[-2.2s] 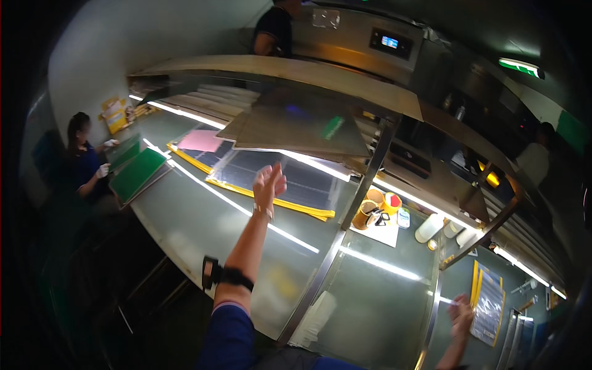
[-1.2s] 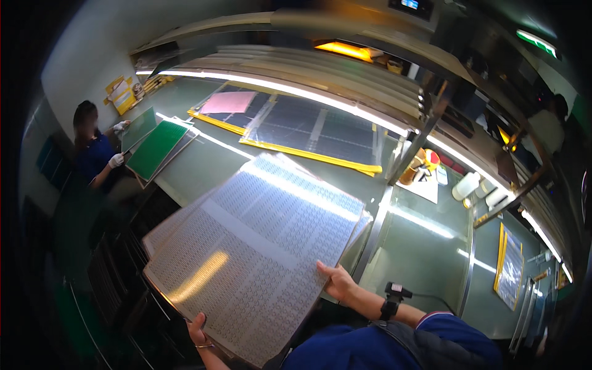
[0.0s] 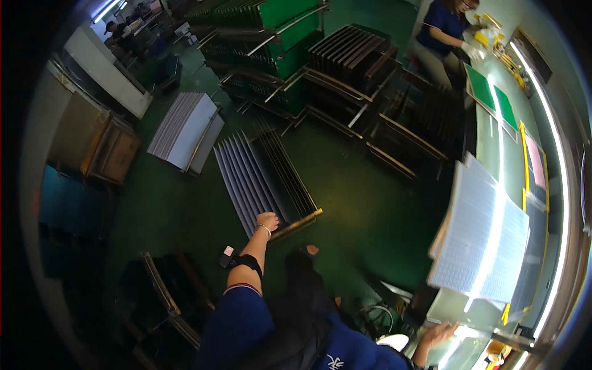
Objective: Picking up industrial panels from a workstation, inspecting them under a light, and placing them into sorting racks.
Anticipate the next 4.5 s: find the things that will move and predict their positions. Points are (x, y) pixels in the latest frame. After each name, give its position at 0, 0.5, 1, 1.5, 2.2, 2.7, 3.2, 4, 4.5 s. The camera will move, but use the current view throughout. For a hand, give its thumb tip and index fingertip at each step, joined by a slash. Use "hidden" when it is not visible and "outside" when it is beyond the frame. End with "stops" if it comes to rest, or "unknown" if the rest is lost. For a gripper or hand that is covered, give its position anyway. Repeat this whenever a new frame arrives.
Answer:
pale blue coated panel: (483, 236) (483, 236) (483, 236) (483, 236) (483, 236) (483, 236) (488, 251) (480, 233) (478, 231)
pale blue coated panel: (262, 180) (265, 172) (247, 167) (355, 155) outside outside hidden outside outside
left hand: (269, 217)/(272, 217) (277, 191)/(271, 191) (240, 181)/(241, 178) (234, 228)/(240, 222) outside (354, 345)/(353, 339) (428, 272)/(423, 273) (429, 251)/(427, 244) (412, 275)/(423, 266)
right hand: (446, 321)/(456, 319) (442, 334)/(453, 333) (440, 309)/(448, 307) (423, 309)/(428, 306) outside outside unknown

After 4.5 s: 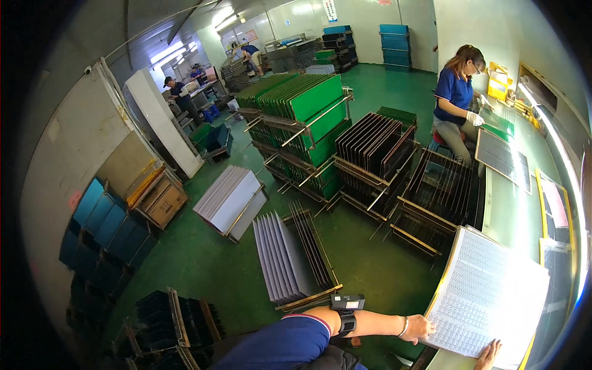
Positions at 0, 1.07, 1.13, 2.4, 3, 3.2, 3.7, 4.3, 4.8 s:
transparent patterned film: (490, 296) (490, 301) (493, 299) outside outside outside outside outside outside
left hand: (413, 344)/(426, 335) (435, 314)/(437, 312) (443, 307)/(445, 306) (438, 295)/(437, 311) (410, 307)/(424, 298) (426, 345)/(446, 340) outside outside outside
right hand: (486, 347)/(494, 341) (461, 365)/(480, 349) (466, 361)/(480, 347) outside outside outside unknown

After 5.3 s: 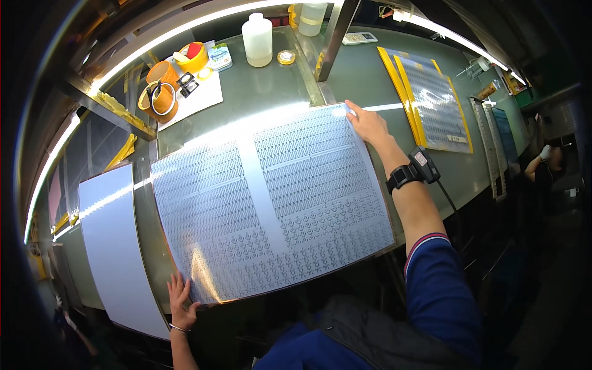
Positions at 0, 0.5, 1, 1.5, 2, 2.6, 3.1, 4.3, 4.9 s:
pale blue coated panel: (116, 250) (116, 250) (116, 250) (116, 250) (116, 250) (116, 250) (116, 250) (116, 250) (116, 267)
pale blue coated panel: (268, 202) (268, 202) (268, 202) (268, 202) (268, 202) (267, 205) (258, 211) (244, 244) (226, 261)
transparent patterned film: (268, 202) (260, 205) (267, 205) (272, 203) (267, 198) (265, 209) (257, 213) hidden hidden
left hand: (198, 305)/(190, 279) (195, 307)/(183, 283) (185, 201)/(171, 187) (168, 167)/(159, 159) (165, 170)/(154, 161) (208, 297)/(193, 284) (185, 271)/(187, 277) (194, 307)/(182, 304) (161, 334)/(157, 331)
right hand: (350, 114)/(349, 102) (341, 116)/(341, 104) (349, 138)/(354, 117) (392, 246)/(403, 209) (356, 246)/(350, 213) (389, 245)/(397, 226) (304, 286)/(294, 265) (269, 189)/(272, 152) (287, 235)/(294, 207)

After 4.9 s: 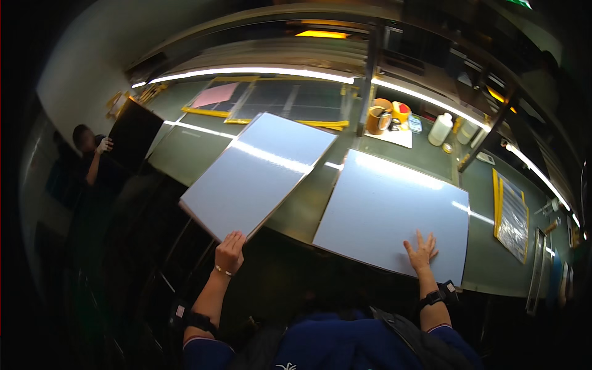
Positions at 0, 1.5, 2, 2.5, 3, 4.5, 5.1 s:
pale blue coated panel: (257, 174) (244, 225) (244, 232) (259, 231) (229, 295) outside (207, 366)
transparent patterned film: hidden (250, 220) (246, 229) (267, 223) (291, 205) (284, 246) (284, 246)
left hand: (242, 241)/(244, 236) (242, 292)/(239, 289) (242, 294)/(260, 279) (236, 273)/(238, 266) (220, 332)/(216, 325) outside (214, 367)/(209, 367)
right hand: (402, 245)/(414, 232) (312, 222)/(304, 210) (265, 306)/(270, 284) (281, 280)/(284, 288) (377, 151)/(377, 154) (392, 154)/(392, 153) (373, 168)/(380, 167)

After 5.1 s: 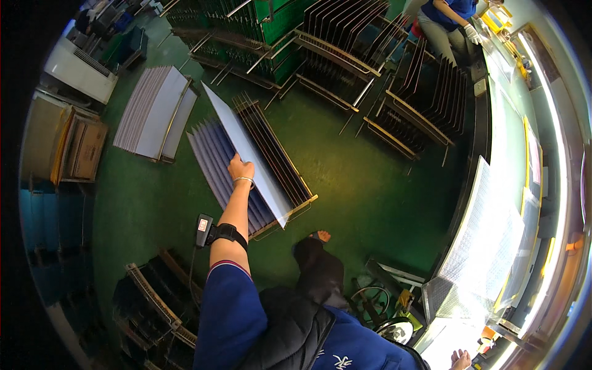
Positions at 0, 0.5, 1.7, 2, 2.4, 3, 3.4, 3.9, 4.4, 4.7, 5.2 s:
pale blue coated panel: (248, 155) (246, 171) hidden hidden hidden hidden hidden hidden hidden hidden hidden
transparent patterned film: (458, 305) (458, 305) outside outside outside (439, 365) (440, 364) (441, 369) outside outside (413, 364)
left hand: (246, 162)/(244, 152) (282, 144)/(264, 132) (459, 315)/(459, 311) (449, 296)/(463, 292) (462, 306)/(465, 311) (453, 312)/(459, 324) (451, 311)/(461, 323) (452, 311)/(461, 324) (446, 299)/(456, 311) (448, 298)/(456, 309) (444, 256)/(453, 268)
right hand: (471, 347)/(468, 348) (459, 358)/(457, 358) outside outside outside outside outside outside outside outside outside

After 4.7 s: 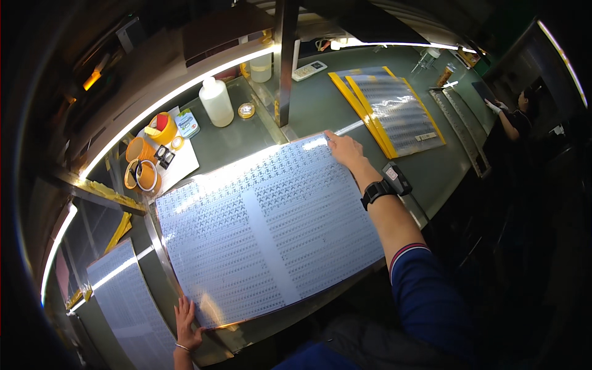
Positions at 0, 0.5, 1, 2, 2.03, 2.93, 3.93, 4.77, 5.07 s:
pale blue coated panel: (265, 231) (265, 231) (265, 231) (265, 231) (265, 231) (265, 231) (296, 252) outside hidden
transparent patterned film: (265, 231) (277, 209) (258, 233) (265, 235) (265, 235) (278, 236) (296, 258) hidden hidden
left hand: (203, 330)/(193, 302) (190, 320)/(183, 304) (198, 338)/(189, 319) (185, 217)/(167, 206) (185, 217)/(168, 206) (184, 211)/(174, 203) (276, 350)/(243, 334) (177, 355)/(168, 352) unknown
right hand: (331, 141)/(328, 132) (324, 147)/(322, 132) (315, 150)/(316, 145) (384, 253)/(397, 214) (384, 253)/(397, 214) (395, 255)/(406, 221) (406, 251)/(409, 235) unknown

